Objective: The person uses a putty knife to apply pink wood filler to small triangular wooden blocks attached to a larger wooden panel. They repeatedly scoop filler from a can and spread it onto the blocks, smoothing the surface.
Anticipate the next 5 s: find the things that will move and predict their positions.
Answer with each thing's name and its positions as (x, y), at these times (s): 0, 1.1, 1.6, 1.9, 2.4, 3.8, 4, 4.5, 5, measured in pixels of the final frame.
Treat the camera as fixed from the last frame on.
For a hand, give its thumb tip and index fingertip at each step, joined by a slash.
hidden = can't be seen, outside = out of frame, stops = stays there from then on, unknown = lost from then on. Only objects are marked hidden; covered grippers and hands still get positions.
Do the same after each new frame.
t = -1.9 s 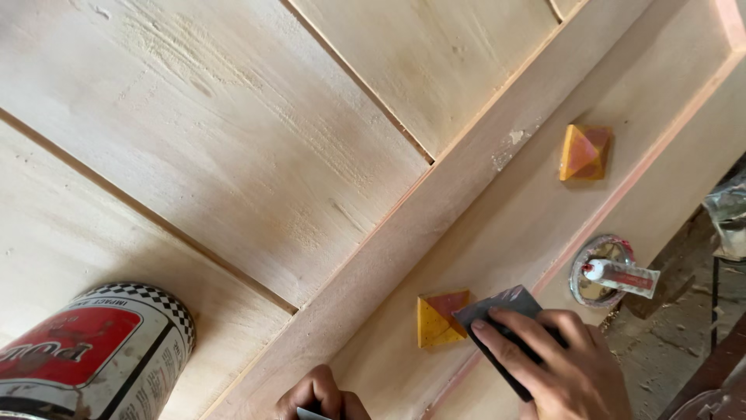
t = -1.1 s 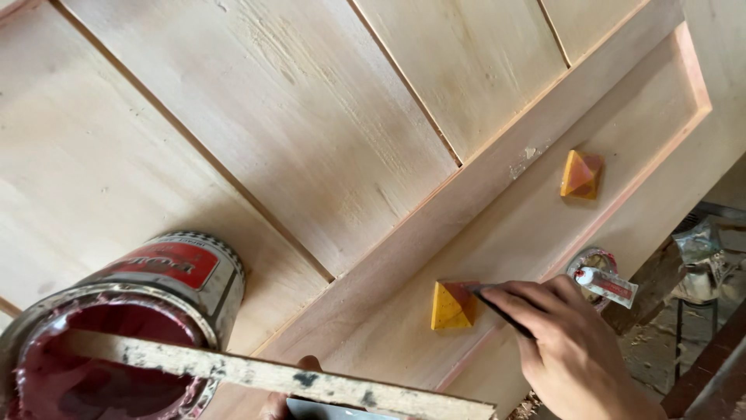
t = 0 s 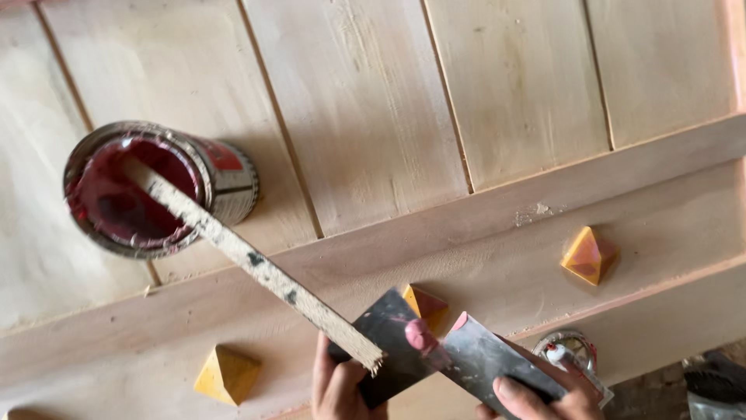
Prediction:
dark metal scraper with pink filler blob: (390, 346) (365, 383) (339, 369) (371, 380) (377, 390) (390, 380) (385, 379) (388, 379) (398, 382)
shiny metal putty scraper: (499, 369) (469, 376) (500, 322) (454, 299) (456, 300) (462, 293) (465, 300) (461, 303) (506, 365)
left hand: (353, 362)/(345, 315) (355, 400)/(340, 384) (331, 391)/(319, 378) (364, 401)/(350, 384) (367, 410)/(358, 391) (377, 403)/(373, 379) (372, 401)/(369, 377) (374, 403)/(369, 381) (383, 395)/(378, 375)
right hand: (503, 385)/(494, 343) (484, 401)/(452, 362) (538, 332)/(500, 307) (453, 326)/(433, 298) (453, 326)/(434, 300) (456, 321)/(440, 292) (457, 327)/(441, 297) (457, 328)/(439, 299) (512, 384)/(484, 351)

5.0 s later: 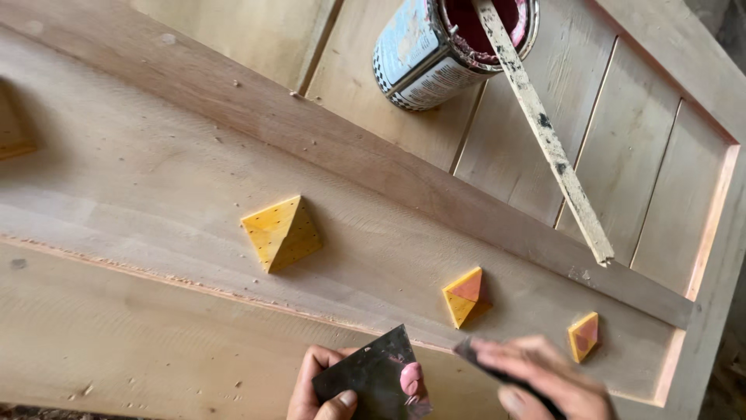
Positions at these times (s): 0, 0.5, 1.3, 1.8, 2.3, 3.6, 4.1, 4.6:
dark metal scraper with pink filler blob: (373, 379) (394, 399) (422, 387) (334, 379) (331, 381) (378, 375) (395, 369) (387, 383)
shiny metal putty scraper: (507, 376) (468, 399) (524, 403) (507, 312) (508, 313) (498, 314) (483, 393) (510, 381)
left hand: (351, 388)/(347, 367) (360, 408)/(359, 379) (411, 410)/(387, 396) (315, 403)/(294, 385) (313, 407)/(291, 386) (352, 398)/(341, 371) (369, 388)/(366, 335) (358, 410)/(362, 355)
right hand: (507, 395)/(487, 360) (471, 414)/(475, 394) outside/(518, 388) (479, 335)/(490, 303) (484, 341)/(489, 308) (476, 341)/(480, 309) outside/(471, 371) outside/(491, 385)

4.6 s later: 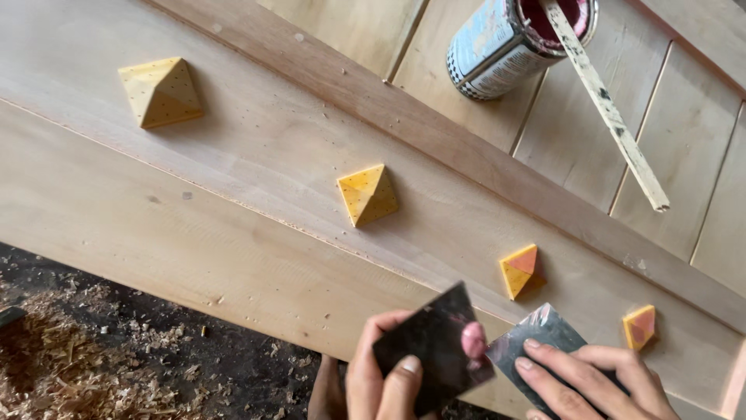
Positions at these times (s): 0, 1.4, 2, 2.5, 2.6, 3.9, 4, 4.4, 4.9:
dark metal scraper with pink filler blob: (434, 348) (470, 348) stops
shiny metal putty scraper: (548, 359) (555, 270) (554, 275) (542, 268) (539, 263) (554, 266) (550, 262) (559, 254) (545, 267)
left hand: (408, 367)/(411, 324) (450, 355)/(456, 334) (446, 356)/(453, 337) (446, 352)/(452, 335) (444, 354)/(453, 334) stops
right hand: (533, 405)/(530, 360) (538, 304)/(525, 277) (545, 315)/(532, 291) (538, 302)/(526, 275) (528, 297)/(517, 269) (542, 309)/(522, 280) (540, 304)/(521, 276) (556, 304)/(532, 274) (530, 309)/(521, 281)

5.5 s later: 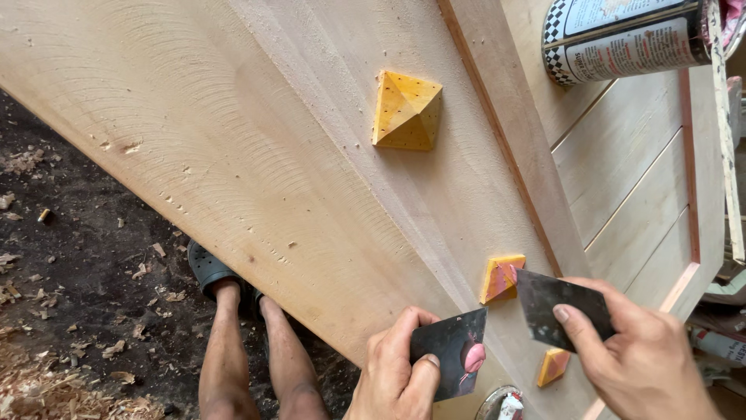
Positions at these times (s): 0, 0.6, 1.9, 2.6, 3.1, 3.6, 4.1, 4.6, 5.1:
dark metal scraper with pink filler blob: (450, 355) (434, 363) (342, 368) (332, 351) (306, 319) (247, 190) (330, 86) (343, 42) outside
shiny metal putty scraper: (563, 310) (520, 316) (514, 326) (517, 323) (525, 295) (507, 253) (503, 191) (463, 215) (443, 205)
left hand: (423, 354)/(434, 335) (404, 372)/(417, 350) (318, 382)/(317, 345) (311, 372)/(305, 338) (272, 333)/(274, 304) (171, 179)/(219, 158) (273, 18)/(307, 63) outside/(327, 15) outside
right hand: (561, 308)/(567, 288) (514, 324)/(515, 282) (527, 346)/(508, 306) (521, 334)/(510, 296) (534, 311)/(523, 281) (514, 265)/(518, 230) (501, 211)/(509, 165) (455, 245)/(467, 192) (445, 224)/(449, 194)

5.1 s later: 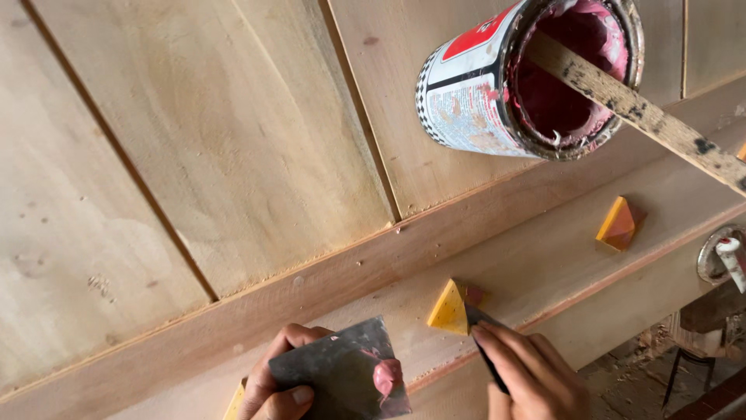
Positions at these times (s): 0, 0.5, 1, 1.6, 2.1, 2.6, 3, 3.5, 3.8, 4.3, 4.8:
dark metal scraper with pink filler blob: (342, 376) (354, 355) (365, 348) (361, 346) (357, 343) (359, 350) (358, 345) (351, 347) (349, 347) (341, 352) (337, 355)
shiny metal putty scraper: (490, 344) (492, 318) (497, 320) (495, 324) (503, 313) (492, 324) (492, 330) (489, 329) (483, 338) (482, 328) (483, 327)
left hand: (302, 393)/(326, 354) (331, 369)/(347, 339) (333, 364)/(356, 331) (333, 365)/(352, 329) (330, 358)/(348, 326) (334, 363)/(351, 334) (331, 355)/(348, 328) (327, 360)/(344, 330) (322, 362)/(344, 330) (305, 373)/(331, 333) (305, 374)/(328, 336)
right hand: (502, 360)/(486, 327) (516, 336)/(492, 300) (527, 357)/(502, 316) (521, 358)/(497, 304) (506, 345)/(492, 308) (493, 355)/(480, 311) (491, 367)/(476, 318) (513, 355)/(492, 306) (491, 349)/(478, 311) (485, 348)/(477, 312) (476, 353)/(466, 310)

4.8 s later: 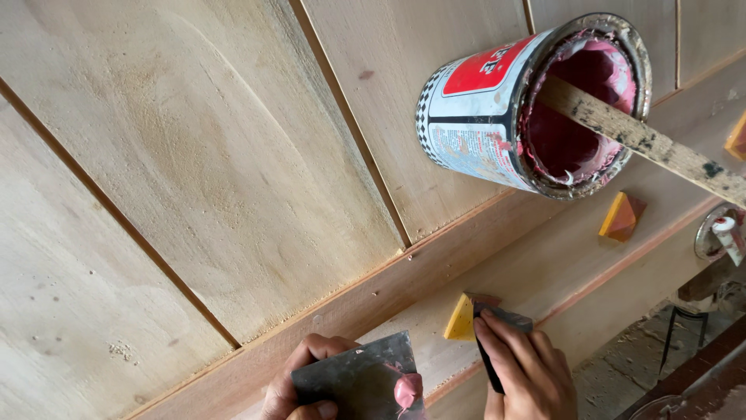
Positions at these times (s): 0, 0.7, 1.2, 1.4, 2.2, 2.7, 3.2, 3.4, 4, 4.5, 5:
dark metal scraper with pink filler blob: (359, 381) (362, 386) (382, 381) (382, 391) (461, 390) (428, 407) (441, 418) (442, 414) (448, 416) (447, 414) (452, 410)
shiny metal putty scraper: (500, 338) (500, 346) (489, 381) (482, 396) (546, 307) (541, 282) (515, 273) (507, 280) (508, 287) (518, 288) (507, 282)
left hand: (330, 405)/(347, 362) (331, 412)/(347, 365) (364, 386)/(353, 358) (364, 396)/(350, 369) (445, 395)/(420, 370) (414, 416)/(393, 395) outside/(410, 398) outside/(412, 396) outside/(418, 397) stops
right hand: (494, 364)/(482, 322) (523, 362)/(501, 323) (540, 399)/(522, 358) (562, 394)/(535, 363) (579, 342)/(534, 330) (575, 283)/(518, 281) (551, 288)/(493, 287) (553, 292)/(491, 288) (541, 300)/(489, 303) (553, 295)/(497, 300) (547, 294)/(487, 299)

